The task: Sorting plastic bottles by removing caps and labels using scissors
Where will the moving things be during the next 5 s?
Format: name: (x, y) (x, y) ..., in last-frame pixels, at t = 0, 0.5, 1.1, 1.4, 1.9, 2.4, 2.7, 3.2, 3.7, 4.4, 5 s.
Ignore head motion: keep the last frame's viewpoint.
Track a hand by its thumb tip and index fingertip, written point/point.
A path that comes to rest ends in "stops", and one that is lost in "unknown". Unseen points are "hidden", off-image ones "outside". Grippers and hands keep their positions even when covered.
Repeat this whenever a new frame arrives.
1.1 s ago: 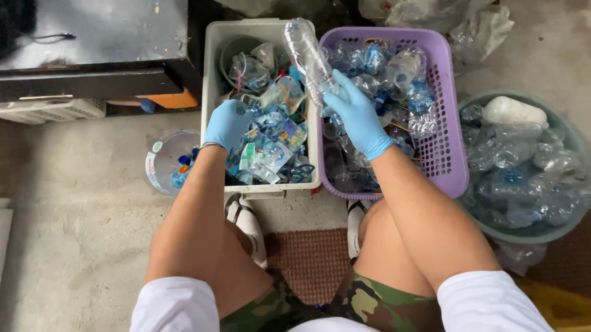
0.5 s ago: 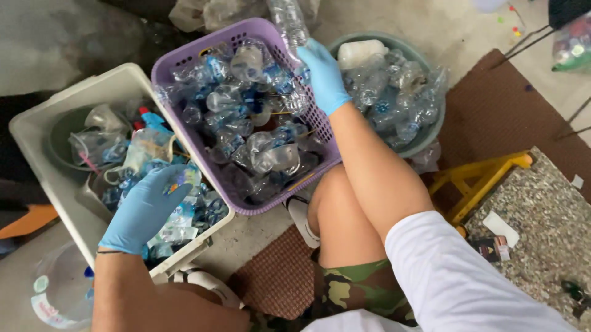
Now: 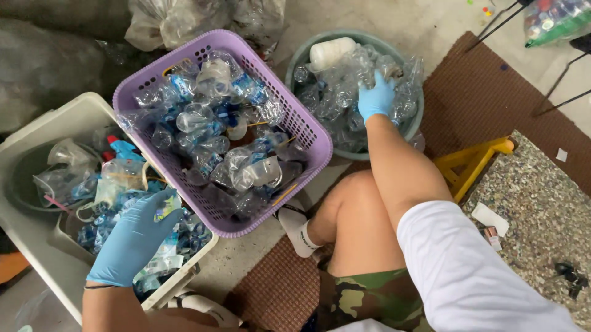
clear bottle with blue neck ring and blue-green label: (199, 121) (199, 121) (199, 121) (199, 121) (199, 121) (188, 130) (180, 134) (109, 214) (44, 244) (58, 236) (75, 220)
left hand: (179, 213)/(171, 192) (196, 205)/(187, 184) (193, 209)/(190, 188) (186, 222)/(180, 202) (167, 250)/(159, 231) (163, 243)/(153, 228) (153, 224)/(137, 207) (32, 231)/(26, 218) (10, 249)/outside outside/(3, 238) (15, 258)/outside
right hand: (369, 86)/(376, 70) (364, 88)/(373, 78) (282, 83)/(281, 66) (229, 131)/(226, 113) (204, 154)/(210, 134) (190, 144)/(202, 133) (177, 126)/(192, 120) (146, 207)/(147, 215) (163, 235)/(164, 223) (196, 235)/(191, 228) (148, 206)/(139, 208)

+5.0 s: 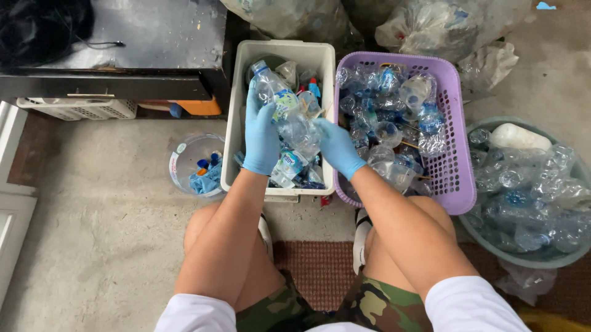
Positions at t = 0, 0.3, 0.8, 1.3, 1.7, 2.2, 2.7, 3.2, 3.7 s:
clear bottle with blue neck ring and blue-green label: (285, 109) (308, 116) (321, 114) (320, 114) (319, 111) (321, 115) (321, 114) (328, 116) (328, 128)
left hand: (275, 101)/(254, 78) (300, 113)/(283, 86) (320, 115)/(308, 111) (314, 117)/(307, 120) (310, 115)/(303, 117) (309, 115)/(301, 118) (314, 117)/(305, 119) (313, 118)/(304, 119) (289, 125)/(286, 121)
right hand: (320, 136)/(314, 133) (304, 151)/(328, 104) (308, 137)/(330, 105) (332, 118)/(339, 105) (310, 140)/(325, 107) (318, 130)/(326, 109) (329, 116)/(326, 102) (332, 115)/(332, 102) (331, 123)/(334, 116)

